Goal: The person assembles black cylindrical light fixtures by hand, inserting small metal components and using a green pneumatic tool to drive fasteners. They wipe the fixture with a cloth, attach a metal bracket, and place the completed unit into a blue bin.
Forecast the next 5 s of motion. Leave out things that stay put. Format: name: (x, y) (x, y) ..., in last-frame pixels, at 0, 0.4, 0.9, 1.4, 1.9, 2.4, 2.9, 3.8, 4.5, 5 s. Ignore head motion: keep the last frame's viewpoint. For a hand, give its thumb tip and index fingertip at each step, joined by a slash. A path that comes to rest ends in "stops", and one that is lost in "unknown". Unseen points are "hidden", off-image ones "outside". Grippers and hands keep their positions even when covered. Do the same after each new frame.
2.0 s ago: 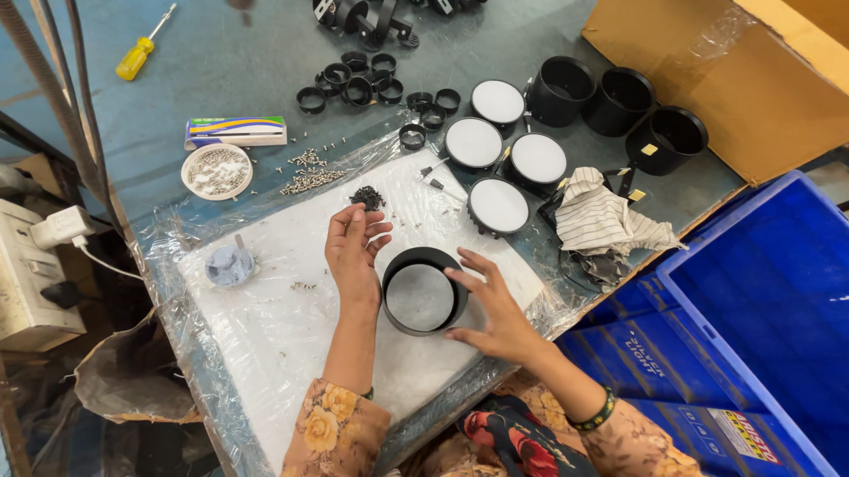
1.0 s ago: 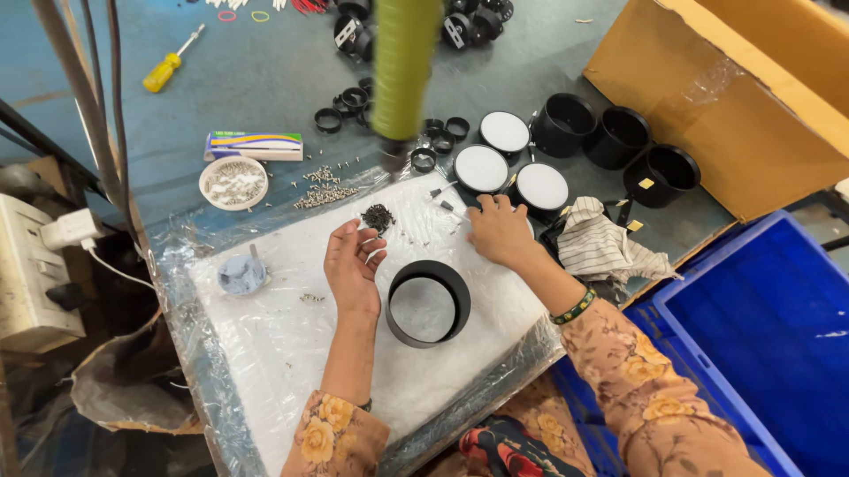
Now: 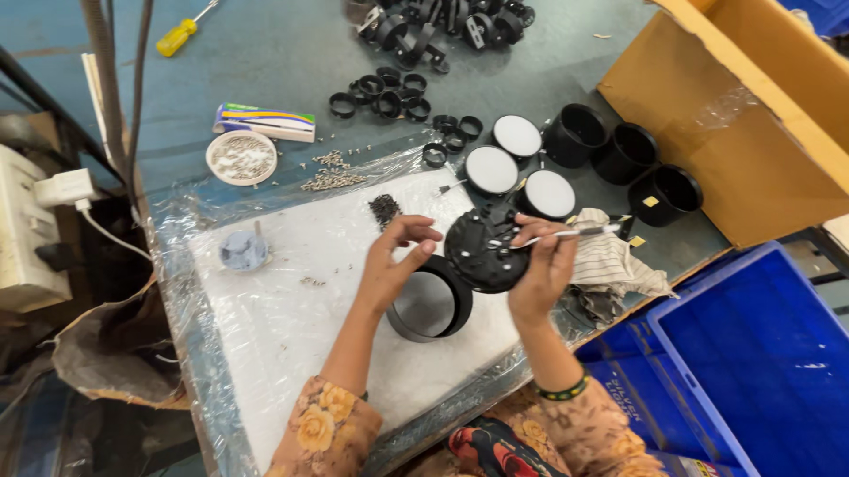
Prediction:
round LED module with wire: (486, 248) (451, 271) (439, 294) (430, 295) (428, 293) (425, 293) (427, 291) (422, 286) (430, 294) (430, 294)
left hand: (429, 245)/(429, 225) (436, 259)/(431, 235) (410, 238)/(406, 231) (406, 229)/(398, 225) (405, 228)/(399, 222) (407, 232)/(402, 226) (414, 238)/(408, 229) (415, 242)/(414, 244) (408, 233)/(406, 229) (431, 267)/(424, 250)
right hand: (549, 235)/(538, 233) (501, 257)/(485, 274) (503, 265)/(488, 286) (447, 277)/(447, 287) (447, 294)/(445, 290) (449, 314)/(449, 298) (450, 295)/(443, 288) (445, 296)/(442, 296) (478, 292)/(474, 276) (473, 336)/(489, 283)

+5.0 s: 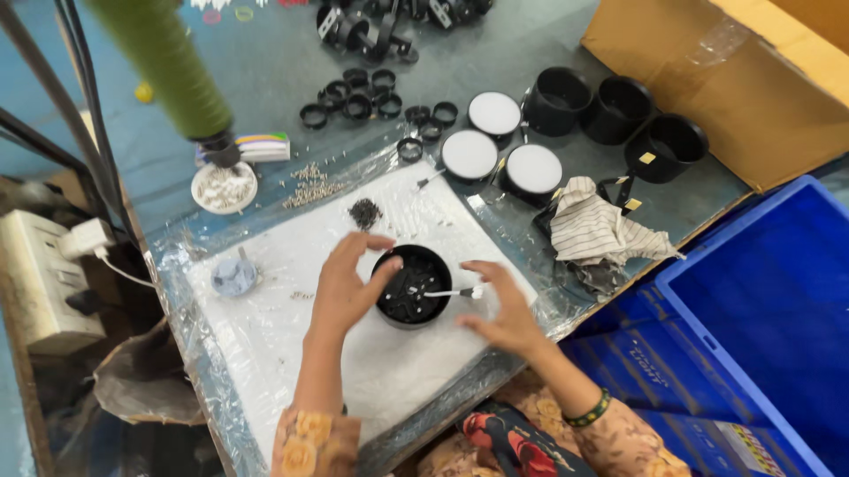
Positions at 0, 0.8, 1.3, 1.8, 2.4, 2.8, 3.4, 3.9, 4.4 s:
round LED module with wire: (413, 289) (411, 269) (413, 269) (408, 274) (401, 283) stops
striped white cloth: (600, 227) (600, 227) (600, 227) (580, 218) (470, 308) (524, 281) (466, 305) (506, 263) (493, 299)
left hand: (398, 260)/(390, 243) (405, 298)/(404, 287) (414, 300)/(404, 289) (363, 270)/(418, 248) (543, 363)/(528, 263) (444, 303)/(516, 254) (539, 370)/(516, 262) (481, 288)/(506, 246) (555, 388)/(548, 305)
right hand: (459, 322)/(470, 267) (418, 324)/(433, 252) (420, 319)/(434, 250) (578, 224)/(589, 210) (497, 309)/(491, 267) (514, 272)/(493, 258) (494, 284)/(490, 252) (531, 265)/(509, 247) (531, 267)/(508, 259)

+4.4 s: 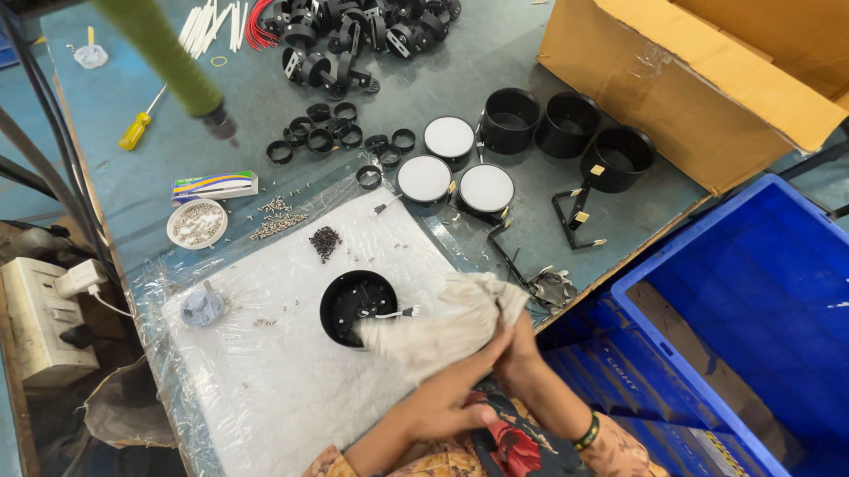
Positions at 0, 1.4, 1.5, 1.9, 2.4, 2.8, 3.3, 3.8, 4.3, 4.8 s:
striped white cloth: (448, 325) (440, 359) (438, 362) (637, 266) (656, 299) (484, 246) stops
black metal bracket: (505, 256) (505, 256) (505, 256) (505, 256) (519, 270) (354, 298) (340, 310) (348, 305) (346, 296) (346, 294)
left hand: (487, 413)/(497, 328) (456, 388)/(461, 374) (443, 378)/(461, 383) (486, 335)/(493, 311) (506, 262)/(511, 260) (354, 278)/(353, 277) (343, 299)/(349, 297) (345, 293)/(350, 293) (334, 266)/(338, 262) (333, 265)/(338, 261)
right hand: (494, 290)/(472, 283) (454, 358)/(445, 330) (462, 340)/(453, 324) (635, 259)/(624, 254) (654, 292)/(657, 281) (482, 267)/(498, 231) (374, 352)/(355, 324) (381, 344)/(366, 325) (379, 331)/(365, 318) (379, 324)/(365, 315)

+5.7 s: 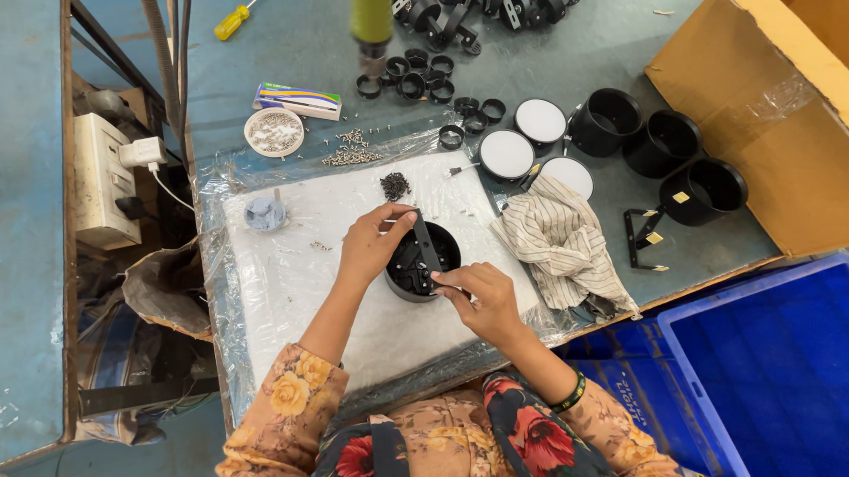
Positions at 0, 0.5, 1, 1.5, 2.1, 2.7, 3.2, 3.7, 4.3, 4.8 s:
black cylindrical fixture housing: (423, 262) (423, 262) (418, 261) (419, 260) (421, 261) (422, 257) (434, 312) stops
black metal bracket: (427, 248) (425, 253) (419, 249) (419, 251) (419, 253) (421, 253) (437, 282) stops
left hand: (413, 216)/(413, 212) (414, 225)/(415, 218) (408, 216)/(418, 227) (414, 225)/(419, 226) (418, 228)/(419, 230) (424, 287)/(413, 264) (424, 283)/(423, 291) (432, 272)/(423, 286) (431, 275)/(424, 288) (423, 273)/(408, 288)
right hand: (439, 289)/(439, 280) (438, 295)/(435, 287) (435, 300)/(429, 274) (435, 300)/(429, 277) (434, 300)/(427, 278) (449, 287)/(449, 278) (457, 302)/(461, 297) (434, 323)/(436, 286) (431, 321)/(438, 287) (478, 240)/(476, 235)

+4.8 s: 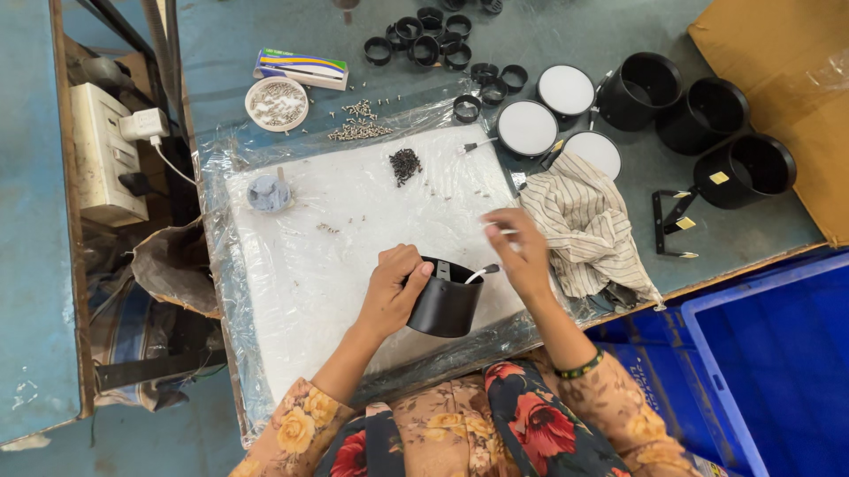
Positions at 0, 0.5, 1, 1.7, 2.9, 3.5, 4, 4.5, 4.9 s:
black cylindrical fixture housing: (443, 299) (445, 299) (447, 296) (439, 293) (430, 303) (404, 307) stops
left hand: (431, 264)/(415, 279) (432, 266)/(422, 281) (437, 263)/(430, 278) (439, 267)/(430, 282) (400, 312)/(416, 279) (392, 298)/(402, 269) (396, 302)/(404, 272) (397, 303)/(403, 274) (384, 319)/(401, 276)
right hand: (489, 228)/(488, 221) (468, 277)/(459, 270) (458, 296)/(453, 259) (450, 288)/(457, 279) (413, 327)/(427, 238) (393, 350)/(410, 246) (393, 351)/(409, 251) (393, 350)/(407, 254) (393, 353)/(403, 256)

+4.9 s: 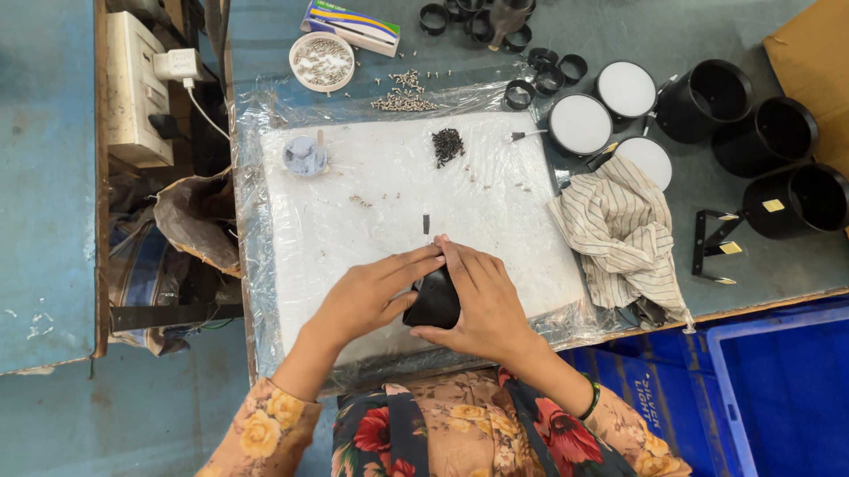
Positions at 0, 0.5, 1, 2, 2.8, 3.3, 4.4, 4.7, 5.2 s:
black cylindrical fixture housing: (434, 294) (434, 295) (434, 293) (431, 294) (437, 297) (435, 296) (450, 301) (451, 302) (453, 311)
left hand: (411, 298)/(438, 258) (410, 291)/(440, 258) (404, 297)/(437, 258) (410, 293)/(432, 248) (410, 273)/(419, 269) (454, 323)/(433, 259) (447, 317)/(442, 272) (461, 332)/(447, 264) (468, 355)/(447, 273)
right hand: (417, 333)/(444, 237) (419, 333)/(445, 239) (419, 333)/(445, 239) (416, 331)/(442, 241) (436, 356)/(442, 246) (431, 330)/(447, 244) (472, 278)/(448, 266) (461, 272)/(448, 262) (462, 284)/(445, 274)

